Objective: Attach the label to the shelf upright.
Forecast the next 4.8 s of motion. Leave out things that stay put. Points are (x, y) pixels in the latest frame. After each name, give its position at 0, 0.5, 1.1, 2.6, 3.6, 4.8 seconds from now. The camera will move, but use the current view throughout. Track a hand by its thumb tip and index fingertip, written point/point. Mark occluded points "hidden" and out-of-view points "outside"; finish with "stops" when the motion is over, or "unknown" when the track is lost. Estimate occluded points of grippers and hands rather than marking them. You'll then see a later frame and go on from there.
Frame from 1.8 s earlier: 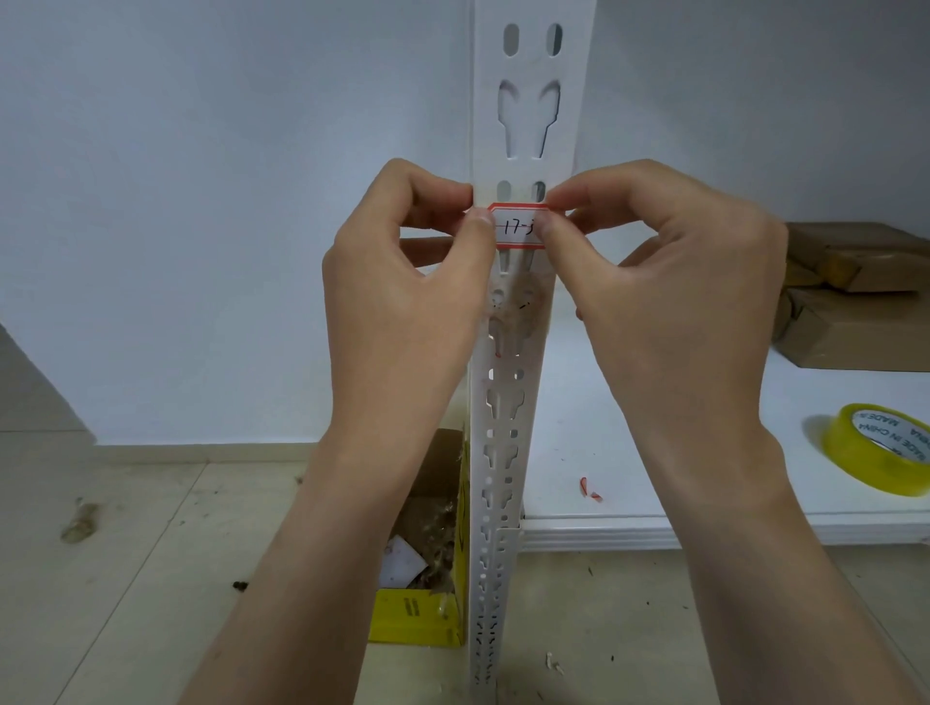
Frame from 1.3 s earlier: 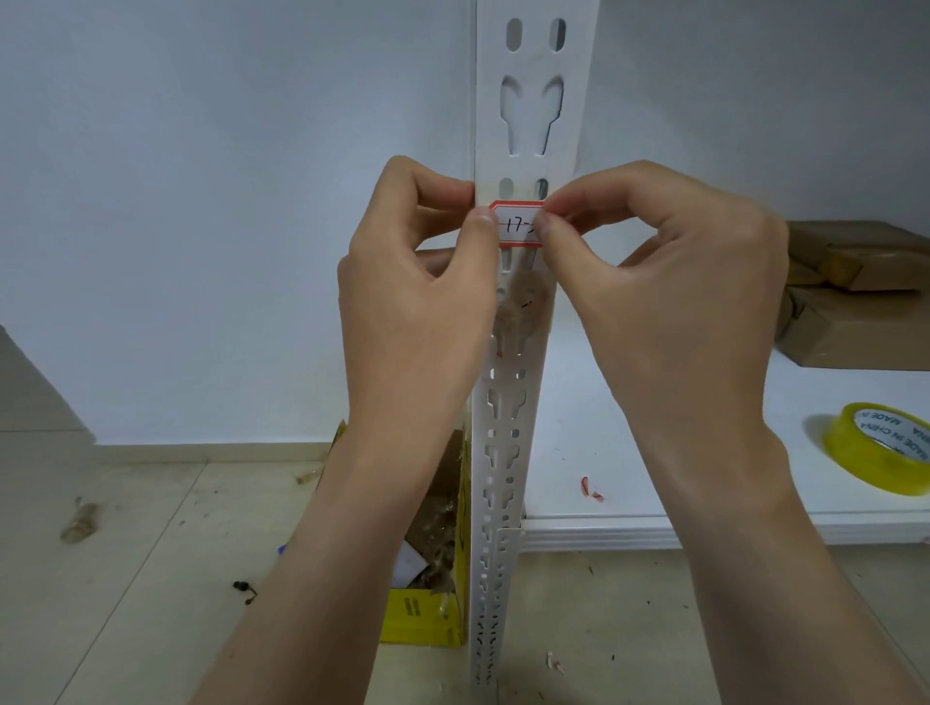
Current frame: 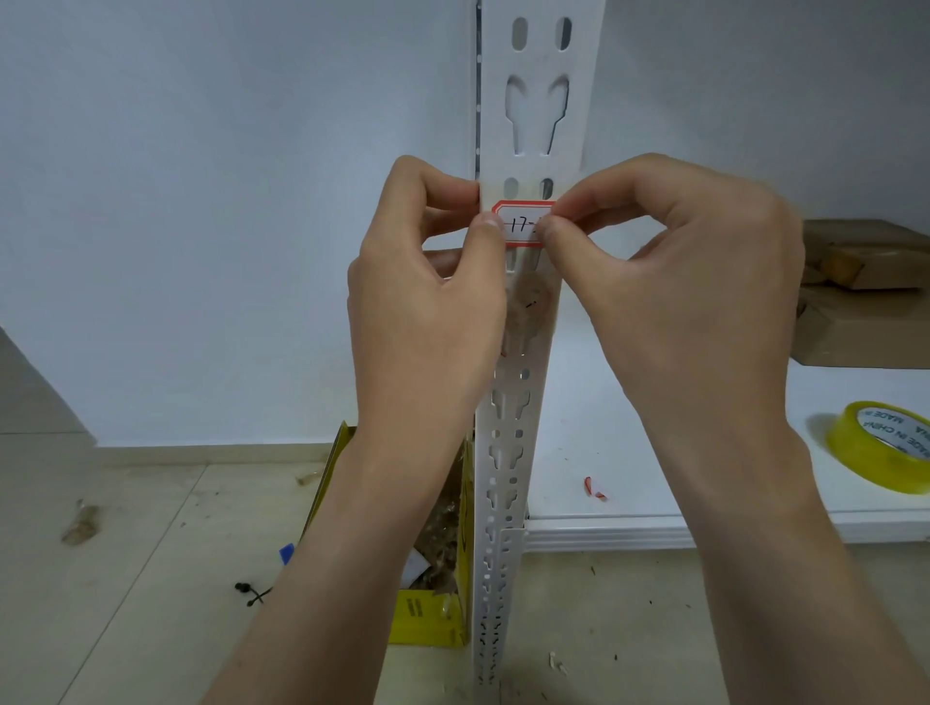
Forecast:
left hand: (487, 200)/(478, 198) (485, 204)/(477, 201) (498, 200)/(482, 201) (491, 202)/(478, 200) (491, 206)/(477, 201) (508, 202)/(492, 201)

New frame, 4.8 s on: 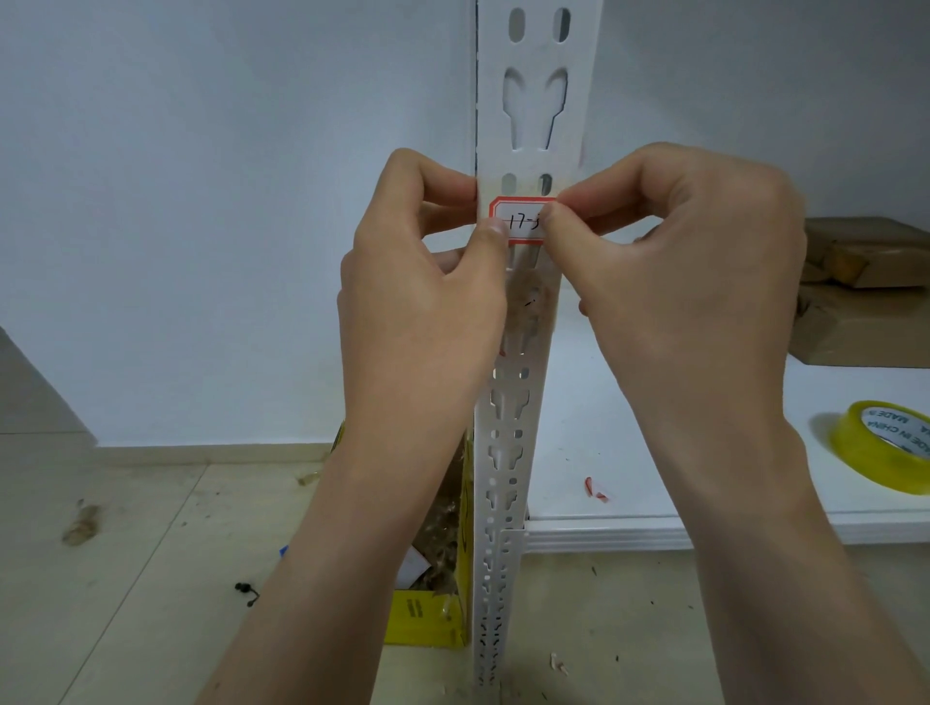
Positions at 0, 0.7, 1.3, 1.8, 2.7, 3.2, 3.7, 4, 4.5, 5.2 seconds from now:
right hand: (558, 182)/(557, 189) (539, 185)/(542, 194) (542, 183)/(540, 196) (570, 188)/(568, 201) (547, 183)/(540, 199) (547, 182)/(543, 188) (543, 181)/(545, 194) (551, 185)/(551, 189) (551, 185)/(540, 199) (551, 185)/(545, 198)

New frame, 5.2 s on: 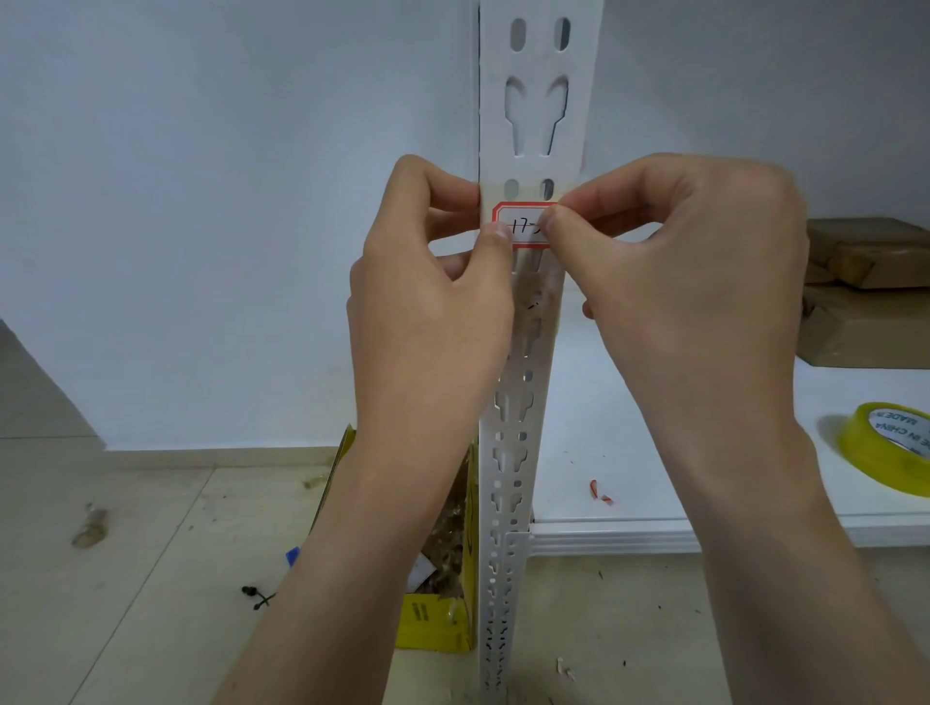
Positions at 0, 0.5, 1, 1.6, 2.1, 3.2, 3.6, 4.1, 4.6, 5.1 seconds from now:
right hand: (552, 190)/(547, 203) (552, 191)/(551, 203) (544, 181)/(542, 197) (566, 198)/(570, 225) (550, 186)/(554, 192) (548, 189)/(544, 194) (543, 184)/(545, 196) (550, 192)/(551, 195) (551, 185)/(545, 198) (558, 196)/(554, 202)

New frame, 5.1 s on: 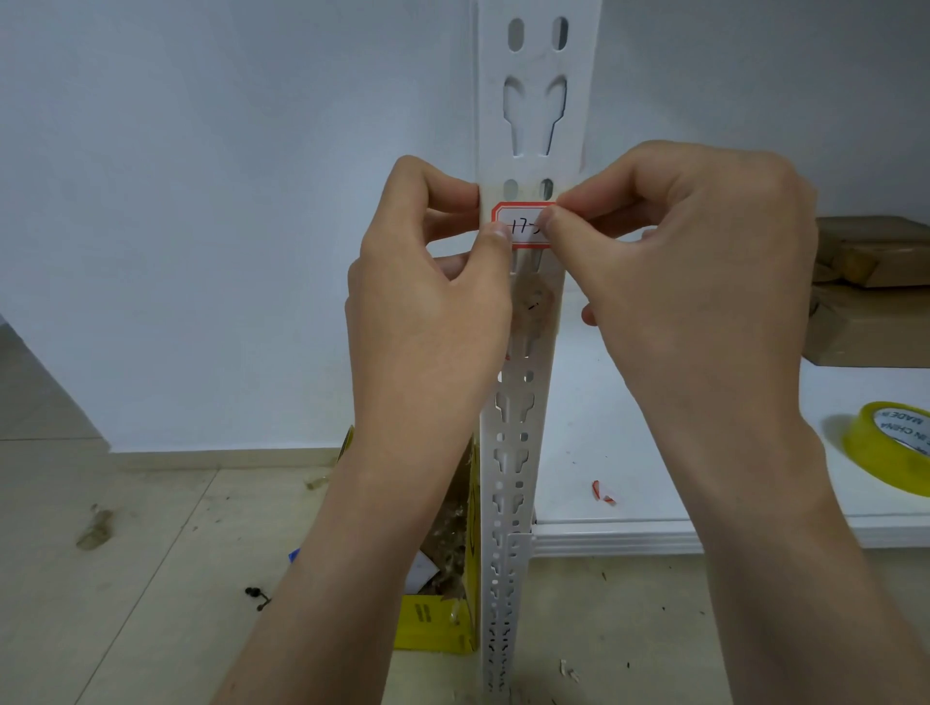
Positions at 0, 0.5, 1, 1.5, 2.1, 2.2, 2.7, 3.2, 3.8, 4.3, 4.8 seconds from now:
right hand: (558, 195)/(553, 201) (546, 187)/(546, 196) (560, 192)/(559, 200) (544, 187)/(544, 192) (552, 186)/(547, 198) (550, 187)/(545, 199) (568, 195)/(562, 206) (554, 187)/(549, 200) (553, 201)/(555, 219) (546, 196)/(543, 201) (565, 206)/(567, 220)

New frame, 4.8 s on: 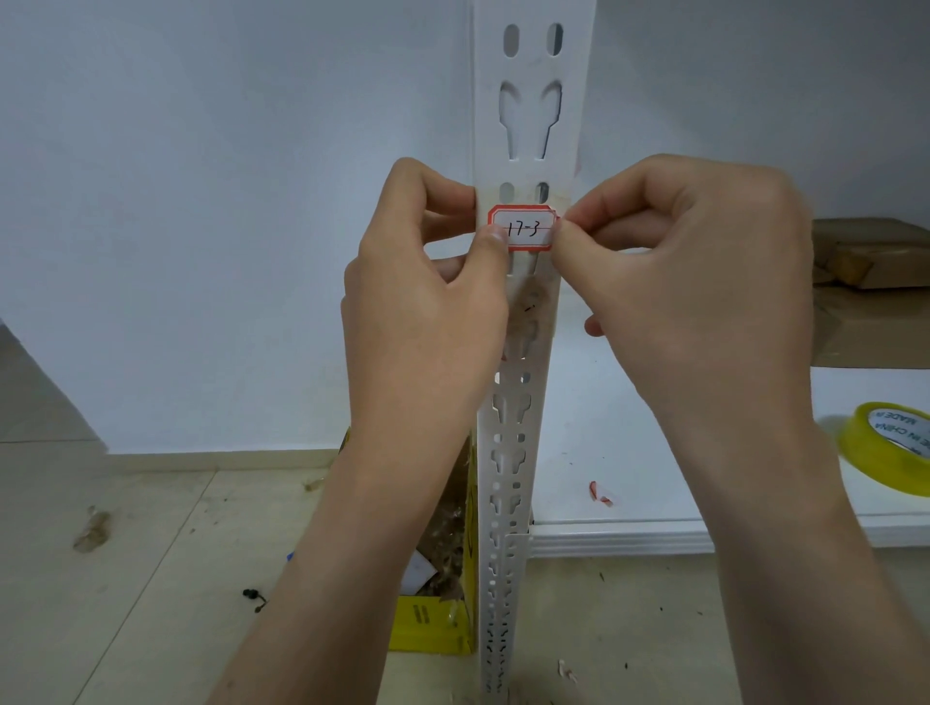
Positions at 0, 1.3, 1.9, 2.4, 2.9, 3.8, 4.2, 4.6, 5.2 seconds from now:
right hand: (560, 209)/(562, 223) (549, 200)/(546, 219) (550, 197)/(549, 204) (550, 206)/(547, 226) (558, 193)/(561, 205) (547, 195)/(551, 202) (546, 189)/(545, 201) (545, 197)/(552, 209) (546, 190)/(544, 207)

